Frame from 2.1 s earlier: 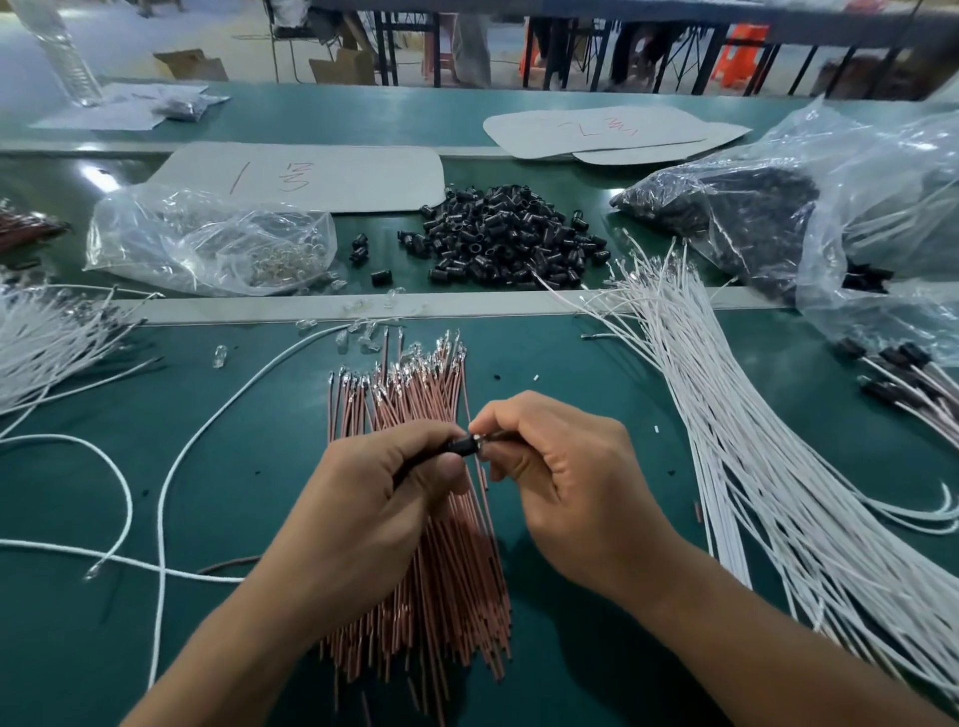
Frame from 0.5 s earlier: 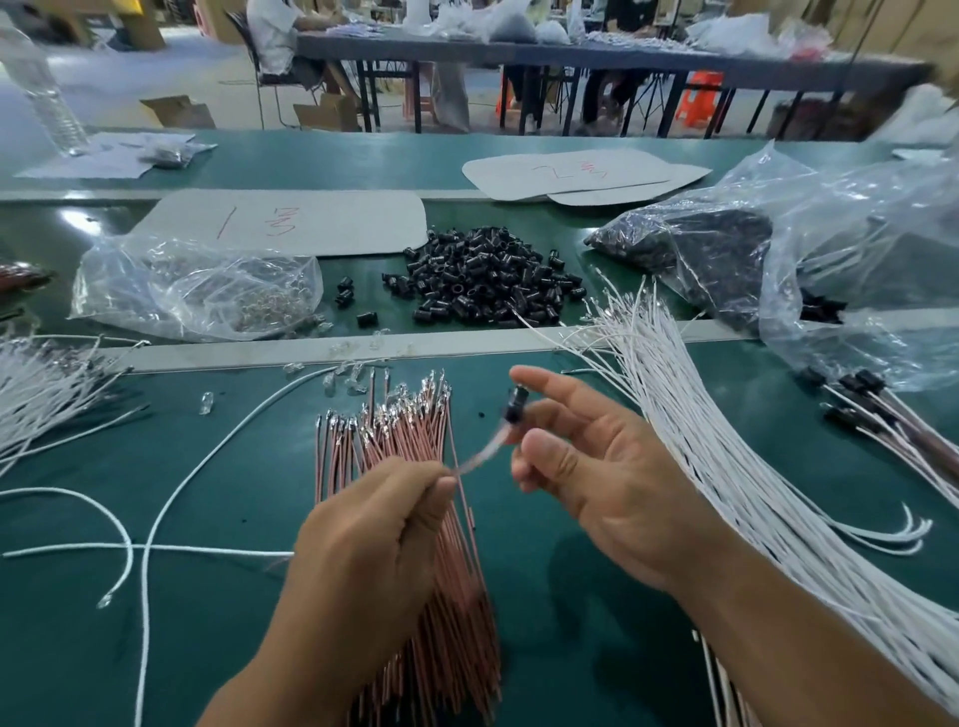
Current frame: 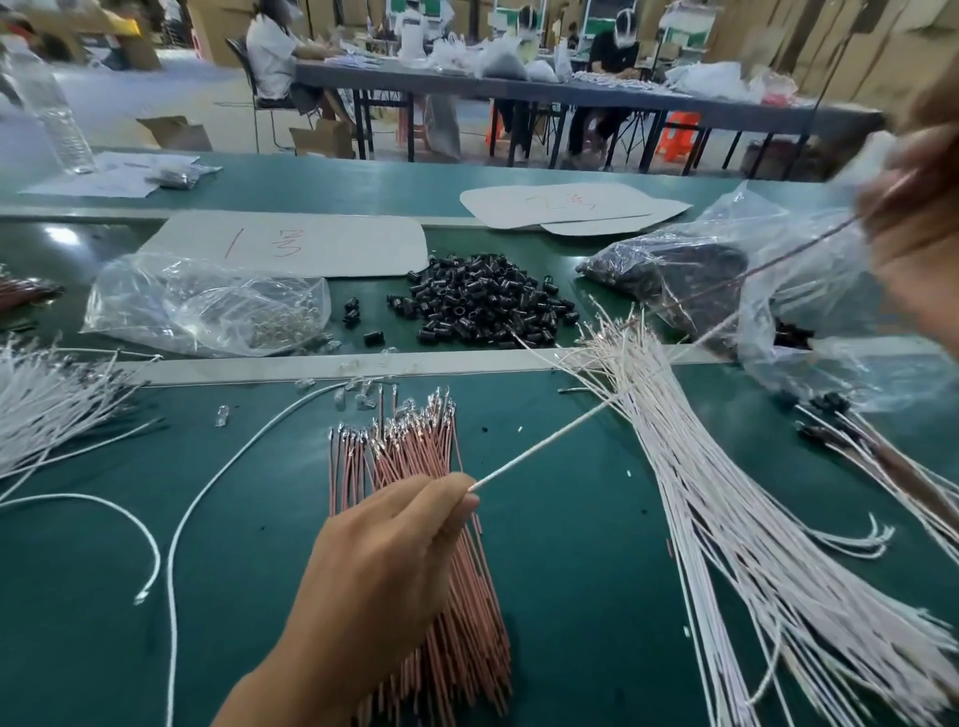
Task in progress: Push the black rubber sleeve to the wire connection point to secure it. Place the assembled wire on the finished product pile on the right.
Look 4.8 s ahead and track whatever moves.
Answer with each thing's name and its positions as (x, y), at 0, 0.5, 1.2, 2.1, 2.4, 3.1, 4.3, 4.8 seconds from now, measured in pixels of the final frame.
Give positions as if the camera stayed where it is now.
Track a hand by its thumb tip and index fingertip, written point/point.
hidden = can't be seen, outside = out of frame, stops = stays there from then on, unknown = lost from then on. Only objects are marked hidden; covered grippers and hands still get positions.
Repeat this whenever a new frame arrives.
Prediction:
white and brown wire assembly with black sleeve: (727, 319) (890, 441) hidden hidden hidden hidden hidden hidden
long white wire: hidden hidden (611, 397) (497, 446) (511, 414) (464, 457) (453, 472) (536, 429)
black rubber sleeve: hidden hidden hidden hidden hidden hidden (429, 448) (326, 422)
left hand: (466, 495)/(471, 489) (473, 503)/(466, 525) (473, 504)/(464, 525) (234, 400)/(290, 395) (225, 418)/(224, 393) (339, 449)/(329, 416) (438, 465)/(430, 442) (312, 433)/(323, 429)

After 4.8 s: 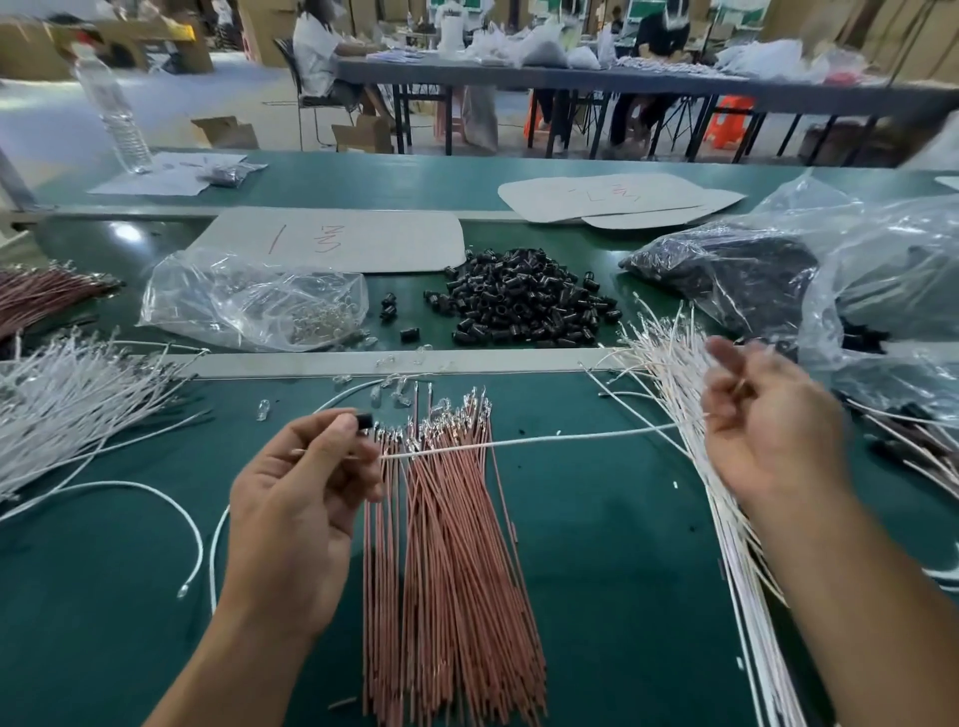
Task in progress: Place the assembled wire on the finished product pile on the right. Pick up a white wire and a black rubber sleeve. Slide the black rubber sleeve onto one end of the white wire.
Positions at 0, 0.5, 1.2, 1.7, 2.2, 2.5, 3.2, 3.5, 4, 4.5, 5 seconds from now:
long white wire: (577, 436) (678, 476) (639, 518) (644, 509) (656, 498) (642, 487) (465, 456) (322, 536) (254, 574) (244, 577) (246, 580)
black rubber sleeve: (363, 423) (441, 459) (464, 480) (471, 488) (475, 479) (485, 493) (530, 448) (488, 483) (423, 455) (412, 455) (410, 451)
short reddish-brown wire: hidden hidden hidden hidden hidden hidden hidden hidden hidden (519, 531) (539, 521)
left hand: (348, 433)/(360, 431) (423, 474)/(443, 449) (461, 494)/(473, 470) (461, 497)/(481, 476) (471, 498)/(483, 469) (481, 509)/(487, 491) (270, 426)/(263, 422) (476, 497)/(487, 451) (424, 473)/(433, 459) (412, 464)/(419, 462) (410, 466)/(422, 451)
right hand: (746, 362)/(736, 341) (537, 447)/(519, 432) (487, 487)/(467, 477) (492, 490)/(477, 425) (498, 475)/(501, 419) (502, 485)/(497, 490) (543, 449)/(534, 432) (501, 473)/(489, 460) (504, 514)/(480, 485) (527, 614)/(515, 613) (511, 625)/(502, 625)

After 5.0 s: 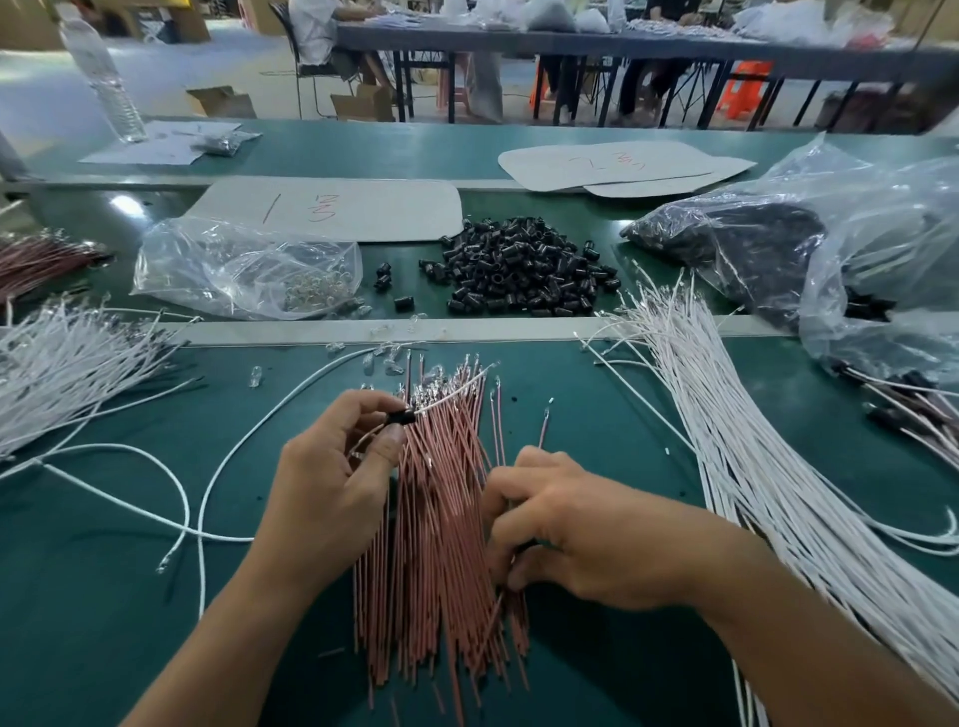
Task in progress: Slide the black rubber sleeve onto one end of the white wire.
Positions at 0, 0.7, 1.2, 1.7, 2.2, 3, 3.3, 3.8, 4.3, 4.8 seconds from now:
long white wire: (237, 540) (261, 537) (263, 535) (261, 538) (268, 539) stops
black rubber sleeve: (400, 417) (436, 437) (444, 441) (450, 450) (453, 454) (449, 460) (454, 457) (446, 454) stops
short reddish-brown wire: (530, 487) (561, 424) (547, 431) (549, 438) (566, 438) (571, 445) (573, 449) (574, 432) (573, 462) (577, 466)
left hand: (401, 432)/(412, 416) (429, 455)/(447, 434) (429, 450)/(453, 441) (435, 452)/(464, 446) (437, 454)/(466, 446) (432, 455)/(461, 459) (437, 453)/(469, 452) (432, 449)/(456, 453) (428, 456)/(450, 447) (435, 458)/(450, 447)
right hand: (500, 586)/(491, 586) (522, 422)/(520, 424) (506, 429)/(505, 432) (497, 443)/(485, 435) (483, 438)/(482, 434) (478, 462)/(474, 462) (477, 452)/(478, 457) (486, 447)/(486, 447) (480, 446)/(477, 450) (488, 441)/(487, 445)

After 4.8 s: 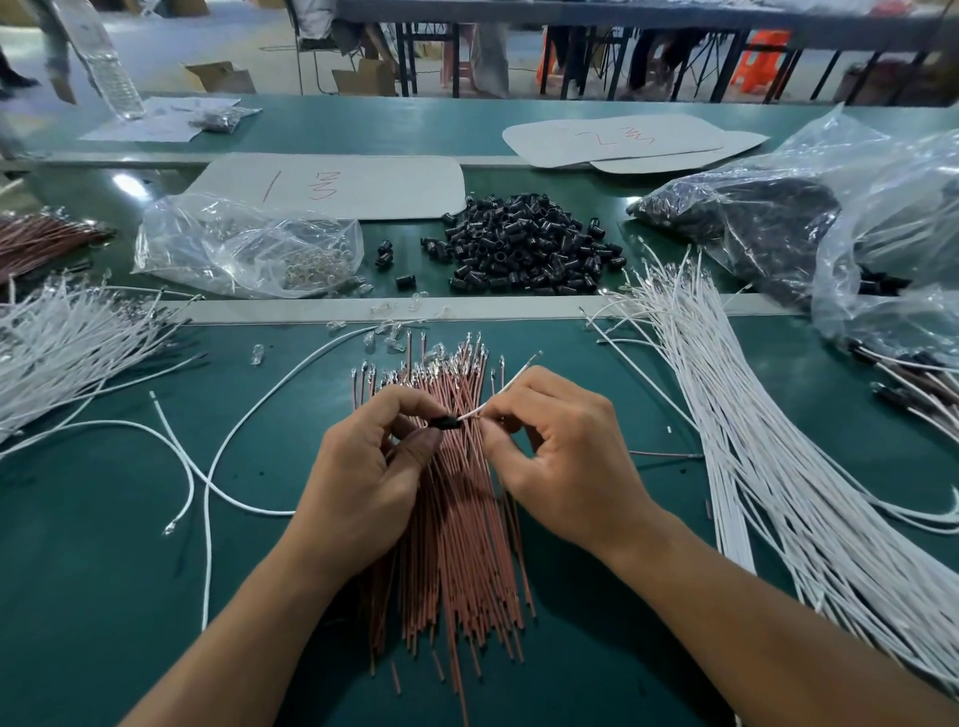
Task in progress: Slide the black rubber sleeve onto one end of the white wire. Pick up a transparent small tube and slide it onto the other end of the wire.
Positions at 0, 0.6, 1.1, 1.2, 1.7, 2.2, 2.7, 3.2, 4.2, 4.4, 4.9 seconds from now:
long white wire: (270, 511) (270, 509) (267, 512) (263, 514) (250, 523) (272, 505) (353, 425) (272, 468) (282, 476) (275, 475) (262, 481)
black rubber sleeve: (445, 423) (456, 428) (459, 438) (468, 441) (458, 435) (466, 438) (535, 393) (416, 425) (427, 443) (426, 442) (419, 439)
short reddish-brown wire: (577, 444) (573, 459) (535, 449) (541, 448) (515, 422) (517, 416) (457, 397) (342, 457) (309, 500) (307, 509) (300, 523)
left hand: (434, 434)/(449, 423) (449, 445)/(456, 425) (453, 451)/(466, 431) (450, 448)/(471, 431) (444, 443)/(456, 420) (449, 441)/(463, 371) (329, 411)/(356, 366) (423, 433)/(437, 408) (465, 431)/(471, 433) (457, 429)/(460, 434) (452, 421)/(449, 438)
right hand: (487, 417)/(486, 422) (488, 418)/(485, 391) (487, 429)/(475, 391) (497, 424)/(486, 387) (516, 422)/(505, 417) (490, 414)/(504, 344) (522, 401)/(520, 388) (518, 415)/(508, 389) (486, 422)/(478, 395) (490, 412)/(476, 397) (390, 328)/(394, 315)

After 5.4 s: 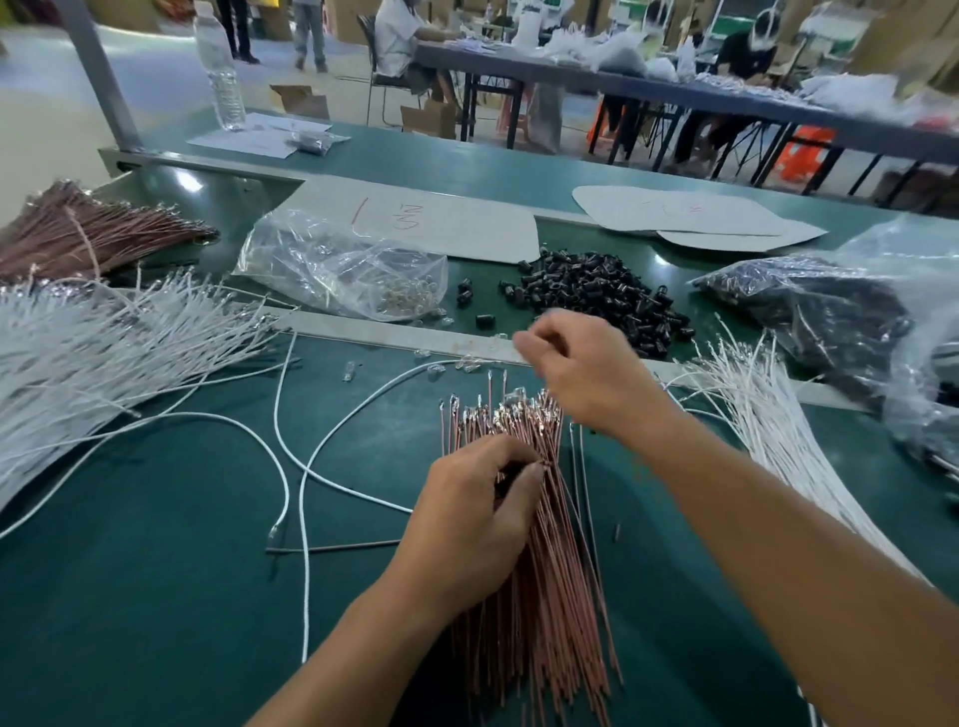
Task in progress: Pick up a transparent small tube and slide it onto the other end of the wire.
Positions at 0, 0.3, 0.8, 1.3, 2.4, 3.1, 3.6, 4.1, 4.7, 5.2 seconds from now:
long white wire: (360, 496) (369, 494) (397, 492) (388, 493) (394, 498) (394, 498) (394, 496) (386, 499) (381, 499) (374, 505)
black rubber sleeve: (506, 480) (505, 487) (511, 497) (510, 502) hidden hidden hidden hidden hidden hidden
short reddish-brown wire: (393, 543) (394, 540) (409, 538) (405, 540) (405, 557) (408, 560) (408, 562) (395, 563) (386, 565) (362, 569)
small transparent tube: (518, 337) (586, 455) (563, 485) (561, 485) (566, 450) (569, 450) (573, 451) (566, 457) (567, 473) (566, 484)
left hand: (541, 464)/(542, 471) (542, 474)/(547, 483) (550, 485)/(567, 490) (552, 486)/(573, 485) (562, 460)/(565, 467) (563, 464)/(568, 465) (563, 463)/(569, 469) (559, 468)/(566, 480) (559, 480)/(562, 493) (557, 489)/(561, 507)
right hand: (516, 339)/(523, 359) (593, 466)/(582, 452) (576, 477)/(566, 476) (570, 473)/(559, 483) (570, 471)/(563, 463) (568, 471)/(569, 467) (566, 473)/(566, 475) (563, 477)/(568, 479) (560, 491)/(557, 494) (555, 499)/(558, 460)

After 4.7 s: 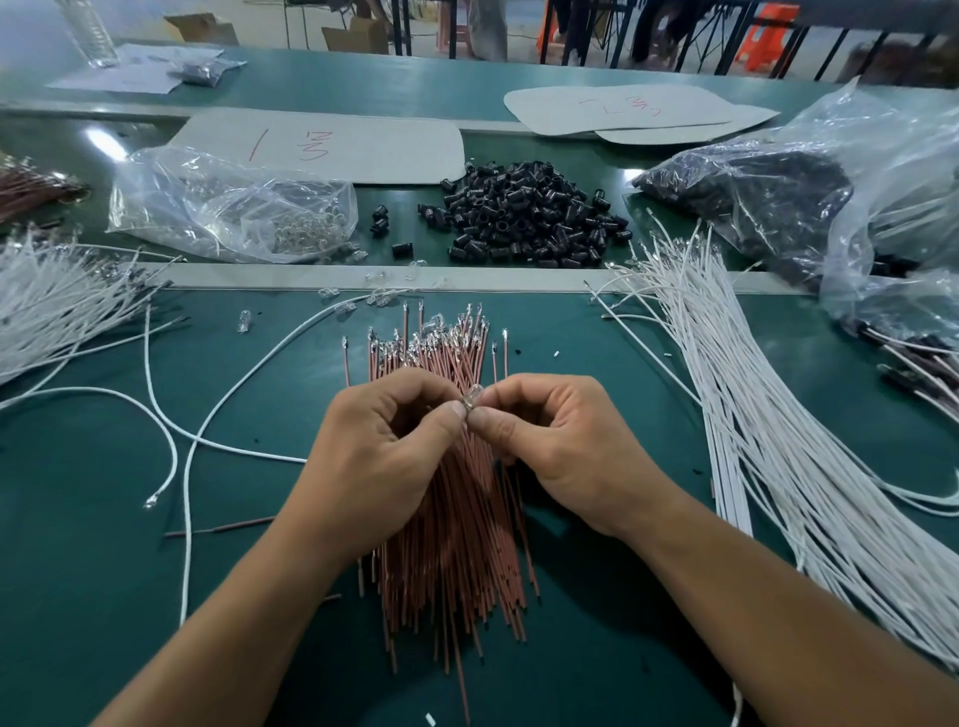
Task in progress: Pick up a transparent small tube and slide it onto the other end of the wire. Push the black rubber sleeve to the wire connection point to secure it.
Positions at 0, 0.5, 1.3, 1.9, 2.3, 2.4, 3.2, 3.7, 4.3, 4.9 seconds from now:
long white wire: (258, 453) (250, 459) (255, 439) (268, 440) (268, 444) (264, 447) (296, 435) outside (958, 419) hidden
black rubber sleeve: hidden hidden (452, 419) (461, 406) (468, 411) (461, 412) (534, 352) (732, 336) (879, 324) hidden
short reddish-brown wire: (271, 520) (241, 529) (363, 446) (284, 485) (293, 472) (289, 470) (458, 388) hidden hidden hidden
small transparent tube: (474, 397) (474, 409) (496, 398) (485, 400) hidden hidden hidden hidden hidden hidden
left hand: (461, 405)/(468, 419) (461, 415)/(469, 433) (448, 435)/(461, 422) (452, 420)/(467, 403) (464, 426)/(445, 455) (460, 428)/(470, 430) (464, 390)/(473, 372) (409, 374)/(407, 354) (421, 381)/(420, 395) (431, 376)/(425, 408)
right hand: (471, 418)/(468, 420) (465, 427)/(465, 385) (504, 392)/(495, 393) (490, 397)/(480, 379) (498, 400)/(475, 365) (489, 404)/(468, 364) (540, 350)/(521, 353) outside (868, 343)/(883, 344) (597, 370)/(576, 350)

